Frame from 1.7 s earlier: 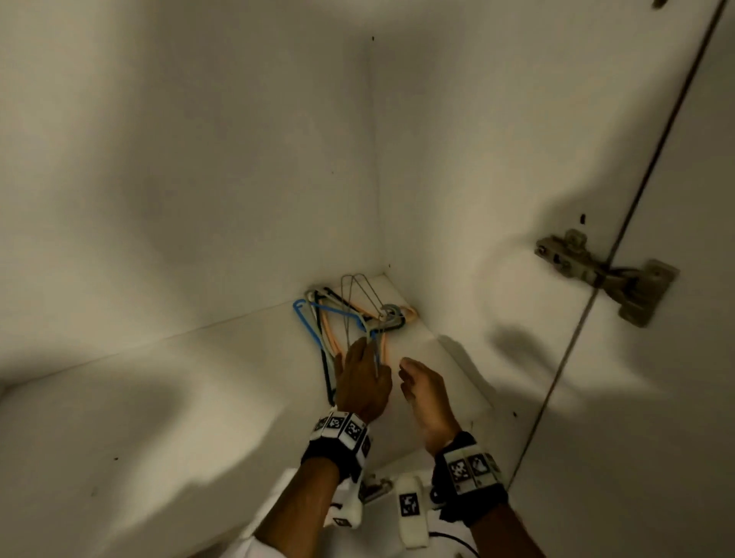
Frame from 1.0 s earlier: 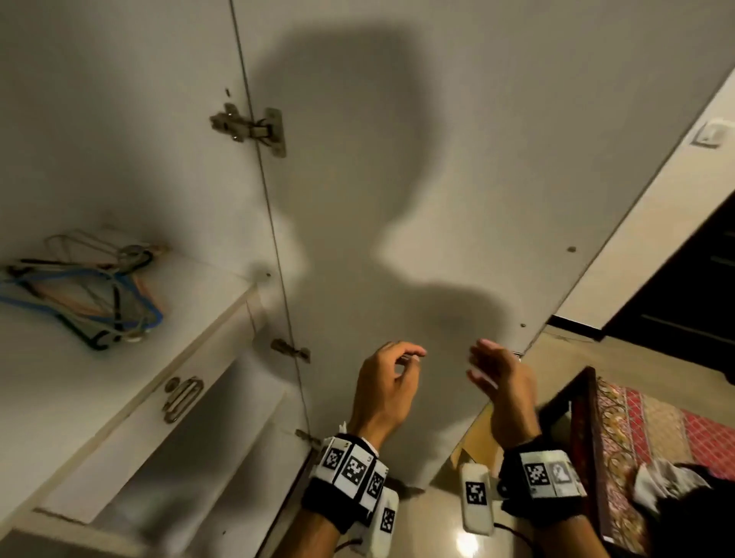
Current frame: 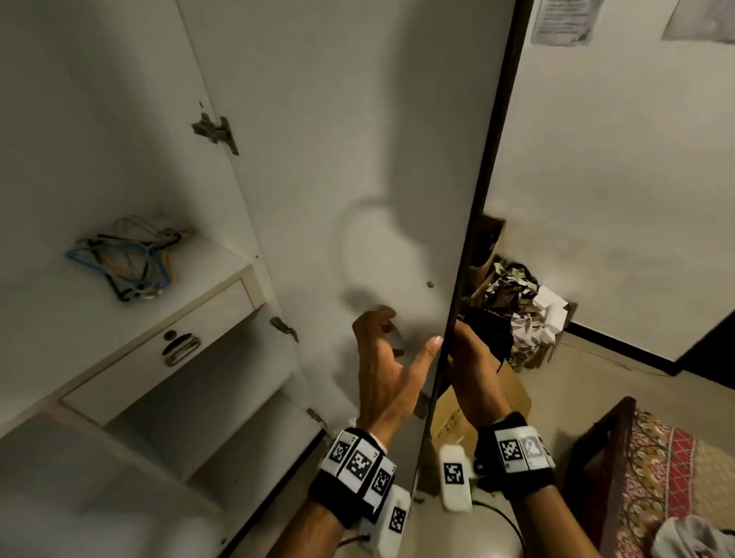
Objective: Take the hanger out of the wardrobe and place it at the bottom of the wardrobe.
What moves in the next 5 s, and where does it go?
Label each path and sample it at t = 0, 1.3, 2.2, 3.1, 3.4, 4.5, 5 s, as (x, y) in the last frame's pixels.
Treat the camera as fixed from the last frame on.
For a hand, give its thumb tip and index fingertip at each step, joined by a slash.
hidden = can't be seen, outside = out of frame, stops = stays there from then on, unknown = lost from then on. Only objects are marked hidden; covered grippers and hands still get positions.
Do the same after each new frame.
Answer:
right wardrobe door: (356, 207) outside outside outside outside outside outside
left hand: (439, 341)/(397, 310) outside outside unknown
right hand: (452, 324)/(428, 324) (21, 412)/(17, 420) (36, 477)/(16, 475) unknown

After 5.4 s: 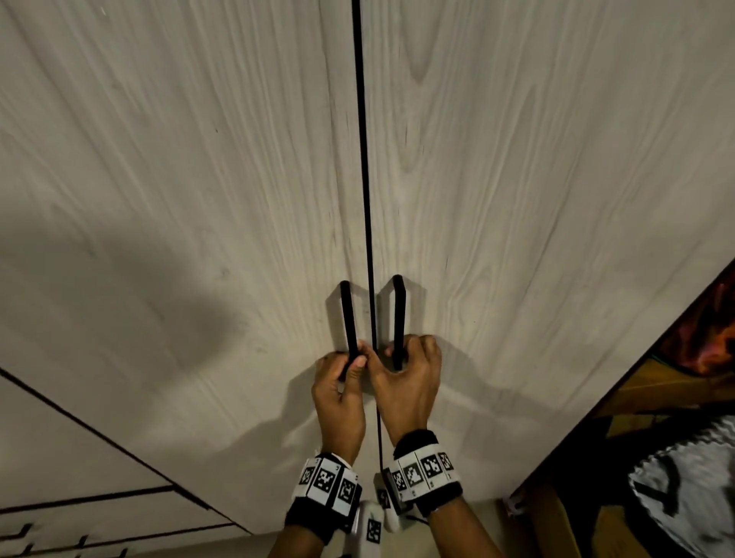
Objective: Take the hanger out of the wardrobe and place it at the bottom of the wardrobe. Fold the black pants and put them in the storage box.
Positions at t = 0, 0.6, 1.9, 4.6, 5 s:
right wardrobe door: (523, 242) (496, 258) hidden hidden hidden
left wardrobe door: (207, 242) (292, 301) hidden hidden hidden
left hand: (360, 360)/(365, 360) (357, 450)/(368, 430) unknown
right hand: (364, 344)/(388, 358) (452, 491)/(455, 508) unknown

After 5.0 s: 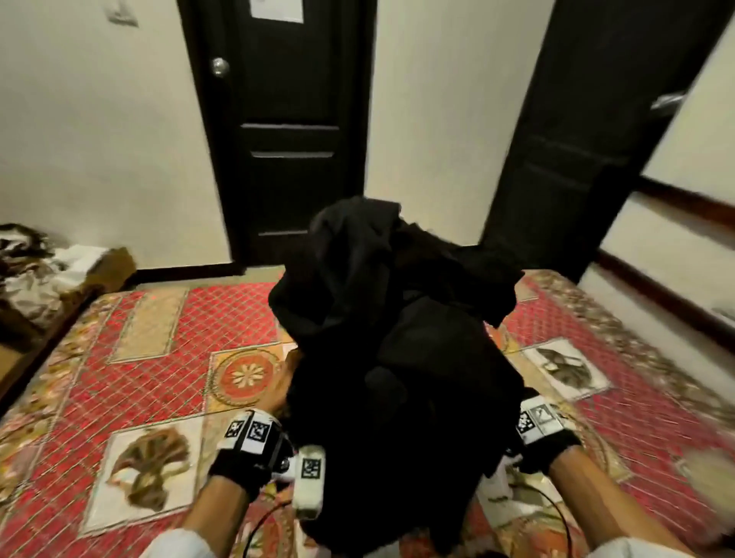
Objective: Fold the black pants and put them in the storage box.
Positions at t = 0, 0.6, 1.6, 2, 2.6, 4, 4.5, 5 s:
pile of dark clothes: hidden (610, 401) outside stops
black pants: hidden hidden (589, 347) (664, 273) (535, 276) (102, 556) outside outside

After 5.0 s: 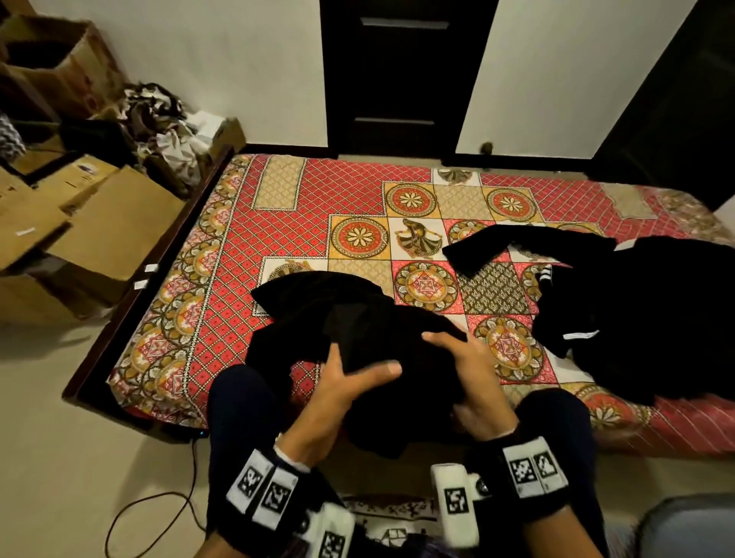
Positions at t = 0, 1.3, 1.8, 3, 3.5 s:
black pants: (356, 351) (400, 343) (392, 329) (363, 345) outside
left hand: (394, 368)/(380, 338) (492, 471)/(441, 373) (408, 372)/(408, 346) (322, 371)/(320, 344) outside
right hand: (423, 336)/(421, 323) (472, 299)/(444, 297) (483, 298)/(457, 286) (495, 293)/(483, 299) outside

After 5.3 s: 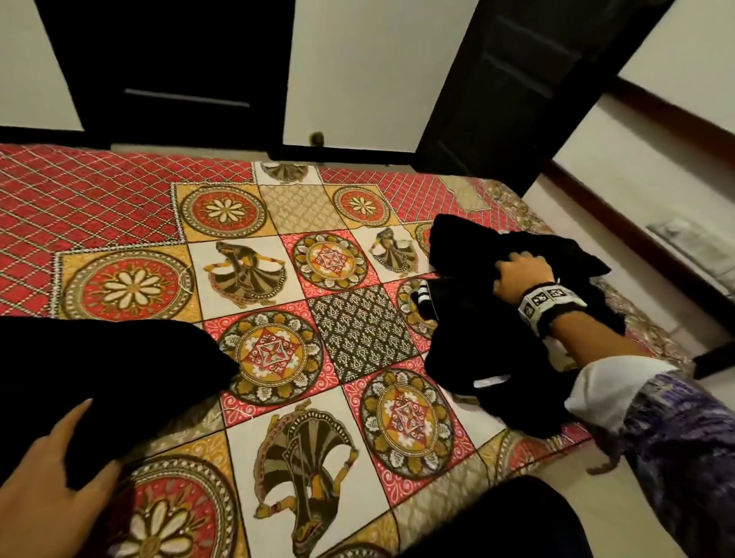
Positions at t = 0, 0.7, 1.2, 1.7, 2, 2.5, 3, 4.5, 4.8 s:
pile of dark clothes: (517, 316) (551, 304) (487, 296) stops
black pants: hidden hidden outside outside outside outside hidden hidden (52, 441)
right hand: (490, 281)/(499, 268) (512, 337)/(500, 301) (398, 362)/(403, 320) (151, 370)/(149, 371) (160, 379)/(152, 353) (169, 255)/(165, 250) unknown

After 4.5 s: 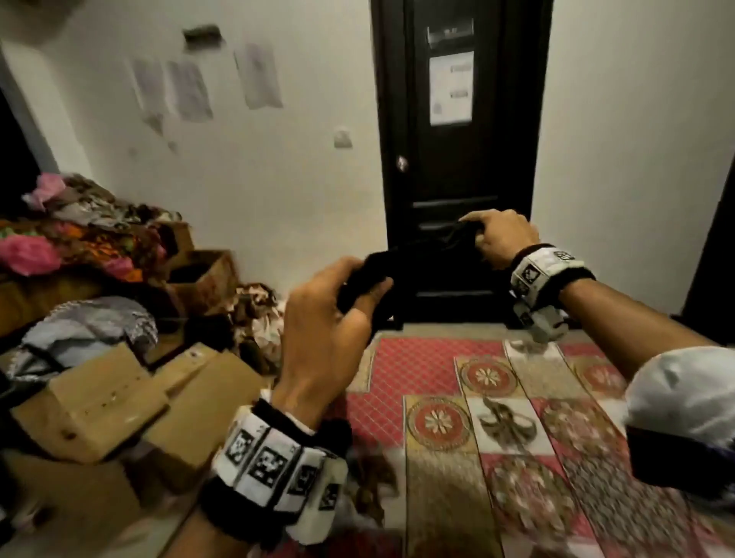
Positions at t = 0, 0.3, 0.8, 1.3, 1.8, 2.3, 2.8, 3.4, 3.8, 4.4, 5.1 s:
black pants: (408, 265) (441, 481) (492, 493) (495, 475) (481, 478) (468, 476) (465, 474) (462, 473) (452, 478) (445, 470) (483, 483)
left hand: (385, 279)/(381, 273) (572, 527)/(568, 505) outside outside (347, 523)/(320, 554) (305, 485)/(298, 479) (292, 523)/(293, 526) (255, 494)/(252, 495) (249, 532)/(253, 533) (304, 524)/(309, 535) (298, 536)/(299, 523)
right hand: (483, 238)/(460, 221) (612, 427)/(585, 409) (629, 417)/(622, 409) (657, 502)/(677, 524) (651, 554)/(663, 544) outside/(680, 551) outside/(609, 537) outside/(550, 543) outside/(556, 555) (654, 540)/outside outside

